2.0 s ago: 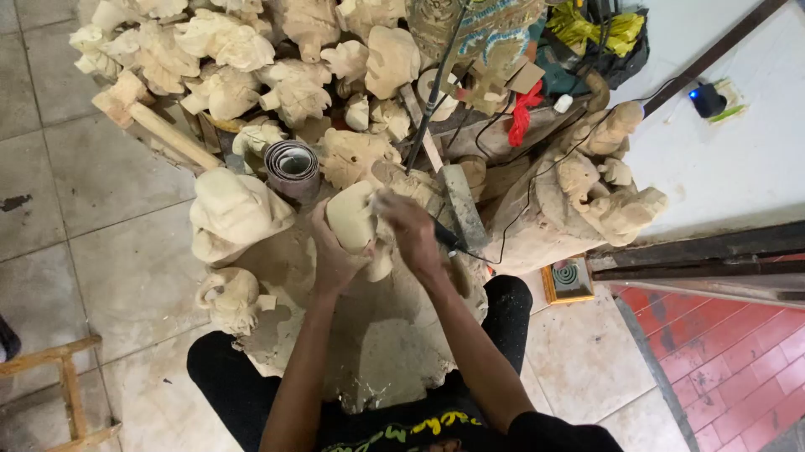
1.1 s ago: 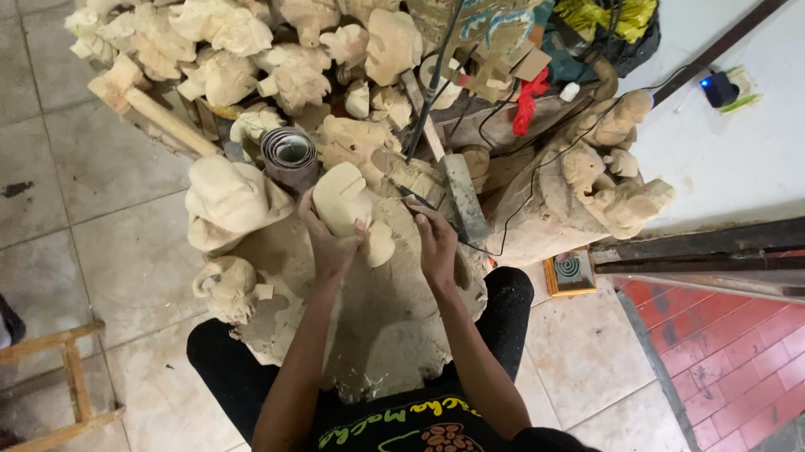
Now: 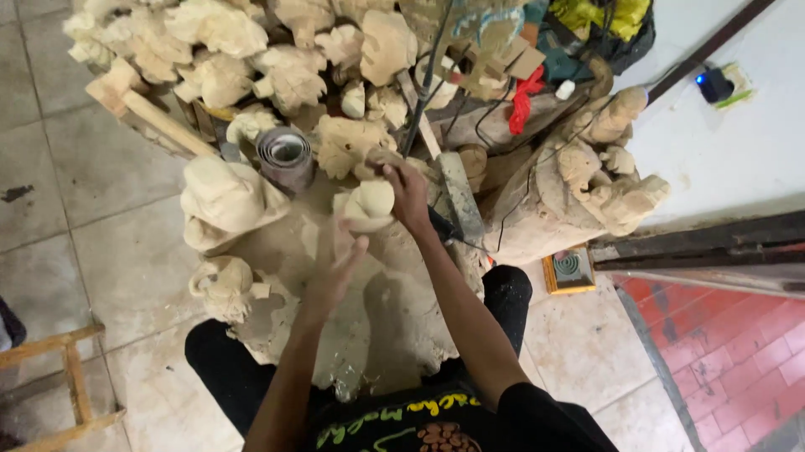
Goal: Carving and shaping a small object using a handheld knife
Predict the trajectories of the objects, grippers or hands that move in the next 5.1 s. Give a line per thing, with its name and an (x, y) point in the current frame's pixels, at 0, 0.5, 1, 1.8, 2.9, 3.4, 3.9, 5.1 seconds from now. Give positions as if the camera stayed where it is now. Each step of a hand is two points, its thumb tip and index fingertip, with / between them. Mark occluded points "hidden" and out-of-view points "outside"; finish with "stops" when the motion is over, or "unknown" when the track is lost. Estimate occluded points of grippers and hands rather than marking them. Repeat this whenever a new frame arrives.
pale rounded wooden figure blank: (366, 205) (372, 199) (341, 194) (348, 205) (352, 209) (354, 209) (356, 205) (346, 203)
black corded rotary carving tool: (440, 223) (440, 223) (440, 223) (440, 223) (410, 209) (387, 232) (385, 241) (343, 254)
small gray sandpaper piece: (406, 187) (417, 194) hidden hidden (390, 239) stops
left hand: (367, 250)/(339, 207) (391, 214)/(369, 183) (347, 176)/(318, 165) (333, 183)/(327, 166) (323, 186)/(320, 162) (377, 228)/(322, 173) (379, 218)/(328, 161) (372, 224)/(316, 173)
right hand: (385, 164)/(384, 158) (430, 202)/(423, 191) (374, 219)/(366, 199) (376, 206)/(367, 190) (431, 212)/(435, 193) (425, 237)/(422, 200) (413, 241)/(416, 212) (400, 240)/(391, 210)

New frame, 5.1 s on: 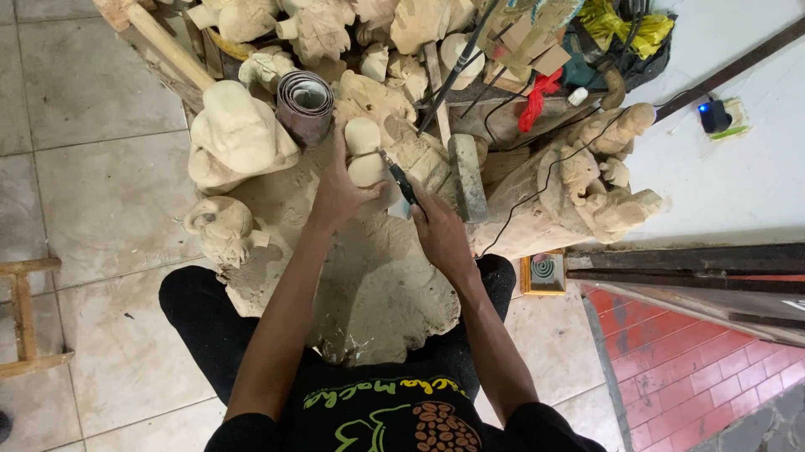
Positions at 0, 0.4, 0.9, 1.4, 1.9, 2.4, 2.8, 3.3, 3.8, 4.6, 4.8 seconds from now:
black corded rotary carving tool: (405, 187) (394, 187) (387, 194) (398, 188) (404, 186) (407, 183) (400, 185) (404, 187) (404, 197) (389, 199) (384, 197)
left hand: (390, 185)/(340, 122) (391, 189)/(340, 117) (390, 189)/(343, 118) (394, 191)/(344, 121) (386, 188)/(342, 125) (387, 189)/(344, 123) (386, 188)/(342, 125) (391, 195)/(335, 123) (392, 207)/(344, 136) (385, 202)/(340, 130) (384, 197)/(334, 127)
right hand: (414, 205)/(410, 175) (406, 206)/(400, 175) (401, 213)/(394, 184) (411, 209)/(404, 177) (413, 200)/(406, 171) (417, 201)/(409, 169) (410, 202)/(401, 172) (415, 202)/(407, 169) (405, 208)/(405, 175) (393, 214)/(389, 195) (391, 212)/(389, 186)

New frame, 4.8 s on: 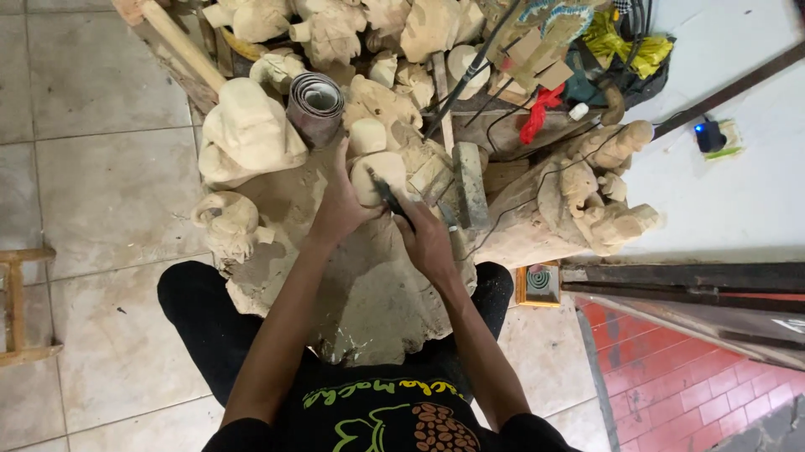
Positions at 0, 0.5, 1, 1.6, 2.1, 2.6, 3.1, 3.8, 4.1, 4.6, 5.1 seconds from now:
black corded rotary carving tool: (390, 200) (396, 190) (390, 195) (414, 190) (411, 199) (397, 201) (392, 205) (384, 217) (402, 203) (414, 176) (403, 176)
left hand: (391, 198)/(346, 128) (391, 203)/(345, 138) (392, 207)/(348, 143) (395, 200)/(341, 132) (393, 196)/(346, 129) (392, 197)/(350, 130) (388, 203)/(352, 133) (378, 211)/(355, 134) (386, 203)/(360, 136) (373, 203)/(359, 137) (377, 208)/(368, 142)
right hand: (396, 214)/(395, 189) (402, 202)/(399, 175) (394, 205)/(388, 180) (418, 203)/(417, 174) (411, 205)/(414, 177) (400, 212)/(401, 185) (397, 217)/(396, 190) (384, 225)/(380, 197) (403, 216)/(404, 192) (413, 179)/(413, 157) (407, 184)/(402, 160)

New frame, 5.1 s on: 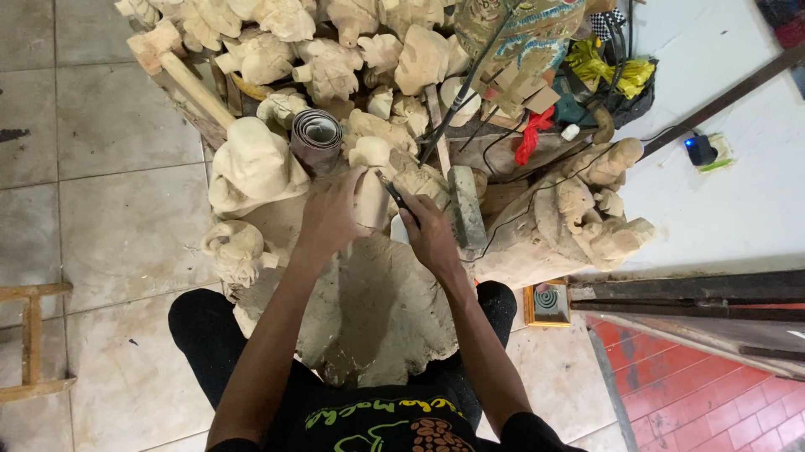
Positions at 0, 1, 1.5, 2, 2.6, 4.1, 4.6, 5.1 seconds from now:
pale rounded wooden figure blank: (370, 186) (372, 182) (373, 181) (376, 182) (379, 183) (381, 199) (384, 184) (383, 185)
black corded rotary carving tool: (399, 200) (400, 205) (403, 195) (399, 206) (406, 205) (421, 212) stops
left hand: (374, 230)/(365, 169) (367, 218)/(363, 166) (377, 222)/(367, 166) (377, 223)/(369, 164) (373, 218)/(373, 168) (400, 218)/(373, 167) (400, 197)/(387, 165) (399, 199)/(382, 167)
right hand: (403, 207)/(398, 185) (407, 215)/(399, 191) (409, 202)/(401, 178) (403, 217)/(392, 195) (413, 215)/(408, 188) (418, 211)/(417, 197) stops

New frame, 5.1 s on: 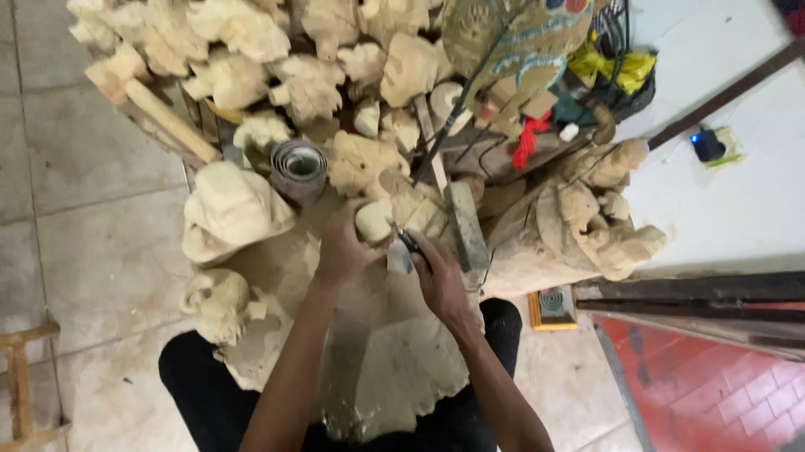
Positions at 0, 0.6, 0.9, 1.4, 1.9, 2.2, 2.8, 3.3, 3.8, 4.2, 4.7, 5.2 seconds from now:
black corded rotary carving tool: (413, 246) (419, 228) (420, 223) (419, 224) (416, 223) (415, 212) (413, 223) (412, 212) (411, 207) (412, 213) (401, 218) (410, 205)
right hand: (412, 251)/(410, 225) (421, 234)/(415, 211) (424, 228)/(417, 210) (422, 230)/(412, 212) (418, 230)/(407, 211) (421, 220)/(408, 203) (421, 225)/(408, 211) (417, 216)/(400, 198) (418, 212)/(398, 195) (419, 215)/(401, 201) (409, 221)/(394, 210) (416, 209)/(402, 195)

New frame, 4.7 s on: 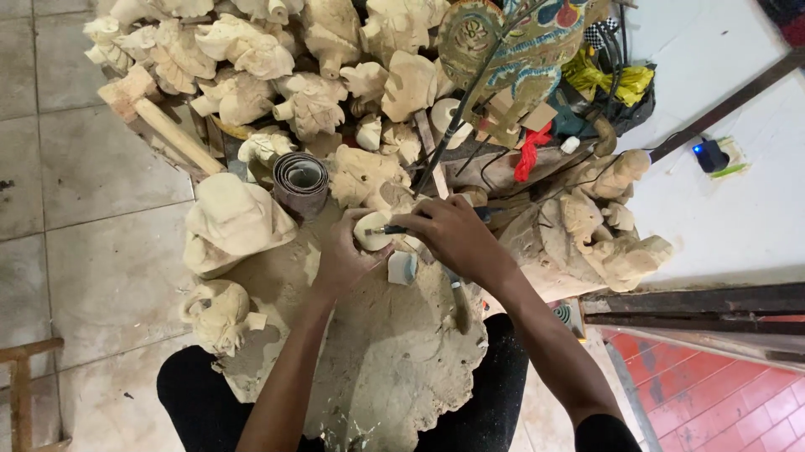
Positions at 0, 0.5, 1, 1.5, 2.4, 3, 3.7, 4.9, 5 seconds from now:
black corded rotary carving tool: (400, 230) (410, 217) (408, 218) (411, 234) (414, 236) (422, 225) (408, 234) stops
left hand: (391, 247)/(370, 212) (392, 247)/(369, 212) (395, 245)/(369, 211) (395, 248)/(370, 211) (392, 247)/(369, 211) (404, 244)/(375, 202) (358, 236)/(346, 191) (377, 229)/(350, 197) (379, 226)/(351, 199)
right hand: (409, 233)/(394, 222) (415, 221)/(402, 207) (415, 222)/(398, 203) (420, 240)/(402, 217) (419, 239)/(403, 220) (426, 229)/(419, 215) (408, 237)/(401, 222) stops

